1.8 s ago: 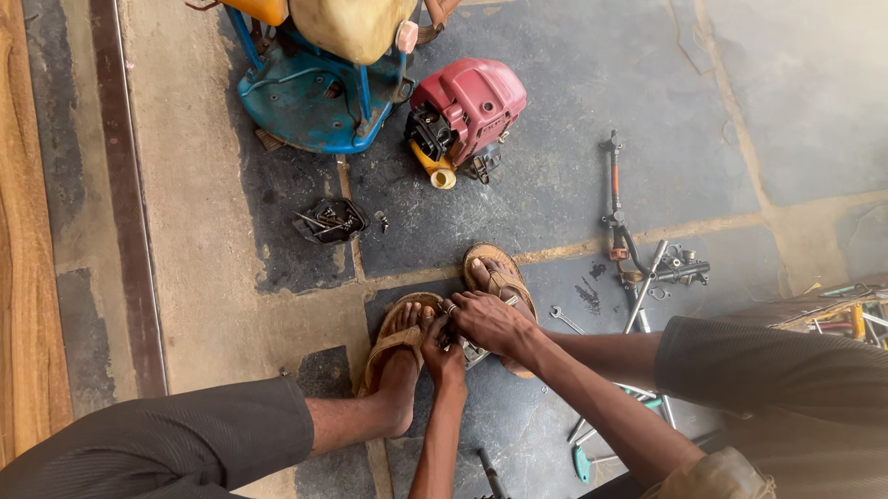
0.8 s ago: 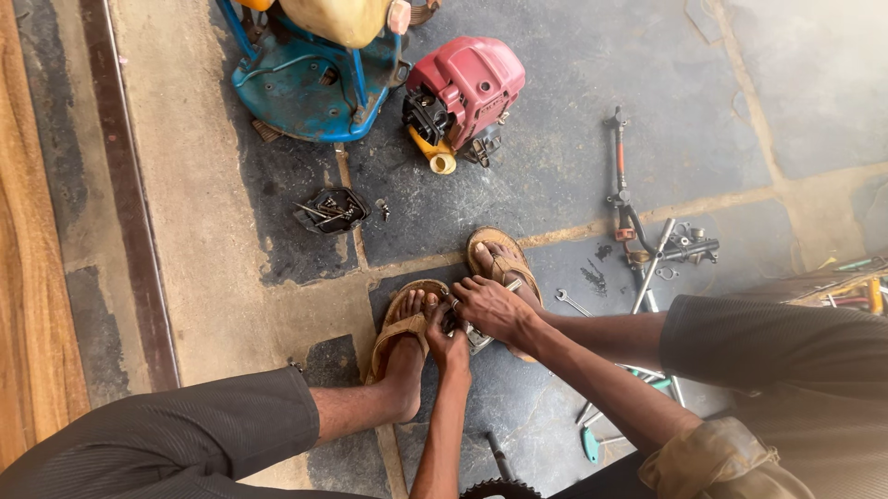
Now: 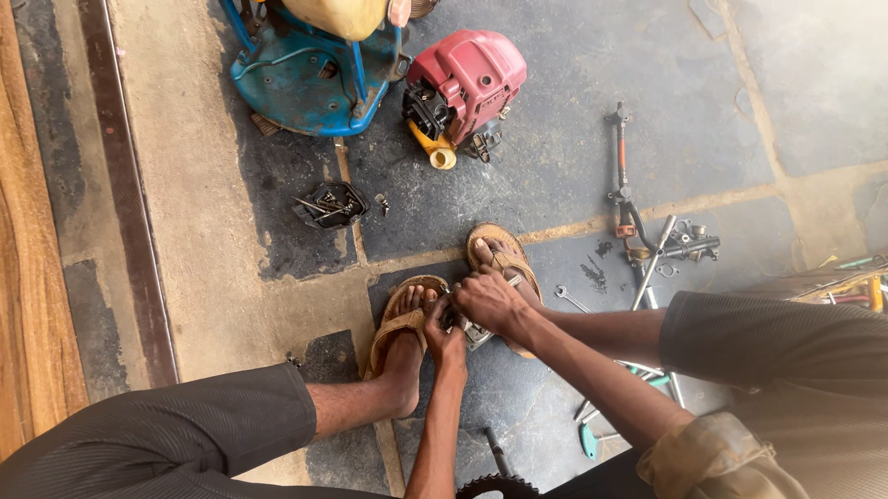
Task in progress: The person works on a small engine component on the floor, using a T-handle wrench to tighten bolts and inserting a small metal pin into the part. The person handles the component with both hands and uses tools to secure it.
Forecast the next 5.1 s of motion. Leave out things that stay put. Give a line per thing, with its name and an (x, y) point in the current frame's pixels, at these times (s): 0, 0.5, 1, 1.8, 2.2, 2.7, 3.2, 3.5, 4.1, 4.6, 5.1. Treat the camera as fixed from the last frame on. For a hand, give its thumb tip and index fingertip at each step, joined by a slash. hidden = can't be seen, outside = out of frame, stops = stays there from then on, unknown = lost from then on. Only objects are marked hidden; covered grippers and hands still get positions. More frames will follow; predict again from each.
small silver metal engine component: (475, 324) (475, 326) (476, 327) (474, 328) (475, 323) (480, 299) (480, 298) (477, 297) (473, 299) stops
left hand: (464, 317)/(455, 292) (465, 316)/(456, 293) (464, 319)/(455, 291) (467, 323)/(453, 290) (466, 308)/(458, 292) (465, 308)/(457, 291) (465, 306)/(455, 287) (464, 306)/(452, 287) (457, 309)/(449, 290) (452, 300)/(443, 283) (449, 301)/(442, 285)
right hand: (465, 308)/(473, 304) (463, 304)/(462, 290) (467, 305)/(457, 287) (463, 305)/(459, 286) (470, 304)/(477, 305) (494, 321)/(501, 325) (493, 329)/(489, 318) (489, 327)/(487, 322) (484, 328)/(487, 331) (473, 329)/(477, 326) (472, 329)/(471, 319)

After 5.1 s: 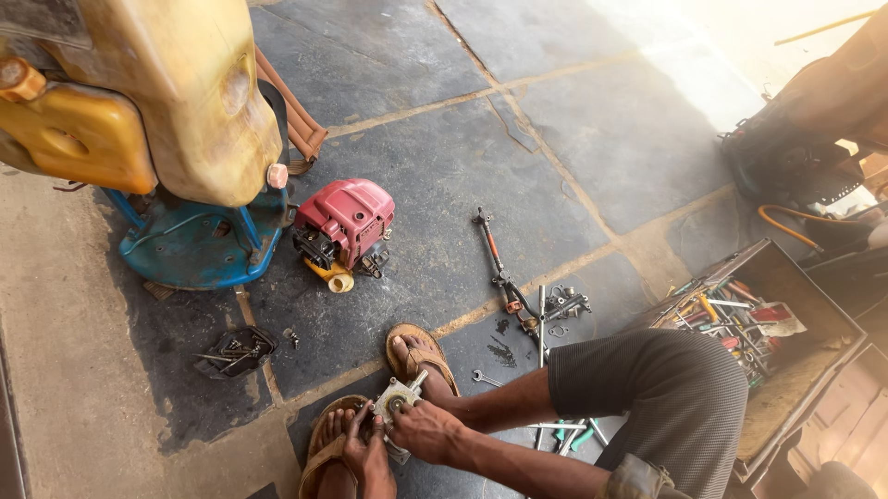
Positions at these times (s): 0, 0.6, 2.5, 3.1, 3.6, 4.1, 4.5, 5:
small silver metal engine component: (397, 406) (394, 403) (392, 403) (410, 401) (414, 404) (415, 405) (414, 403) (405, 410)
steel T-handle wrench: (541, 330) (541, 330) (596, 295) (498, 286) (429, 328) (410, 346) (418, 349) (407, 324)
left hand: (380, 417)/(370, 402) (379, 407)/(369, 389) (410, 421)/(370, 382) (437, 413)/(391, 389) (441, 415)/(394, 391) (441, 414)/(392, 391) (440, 412)/(390, 388) (434, 427)/(383, 397)
right hand: (407, 440)/(405, 429) (396, 437)/(402, 434) (603, 322)/(604, 320) (511, 289)/(493, 281) (433, 328)/(434, 322) (431, 347)/(412, 335) (421, 383)/(419, 347) (390, 292)/(393, 306)

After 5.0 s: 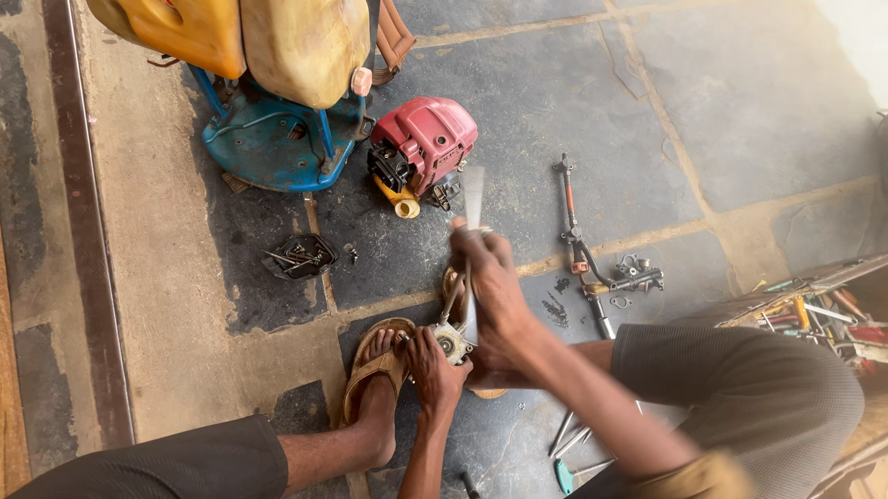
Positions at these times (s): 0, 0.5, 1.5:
steel T-handle wrench: (470, 263) (483, 295) (468, 314)
right hand: (462, 228)/(461, 243) (447, 254)/(444, 249) (472, 328)/(470, 303)

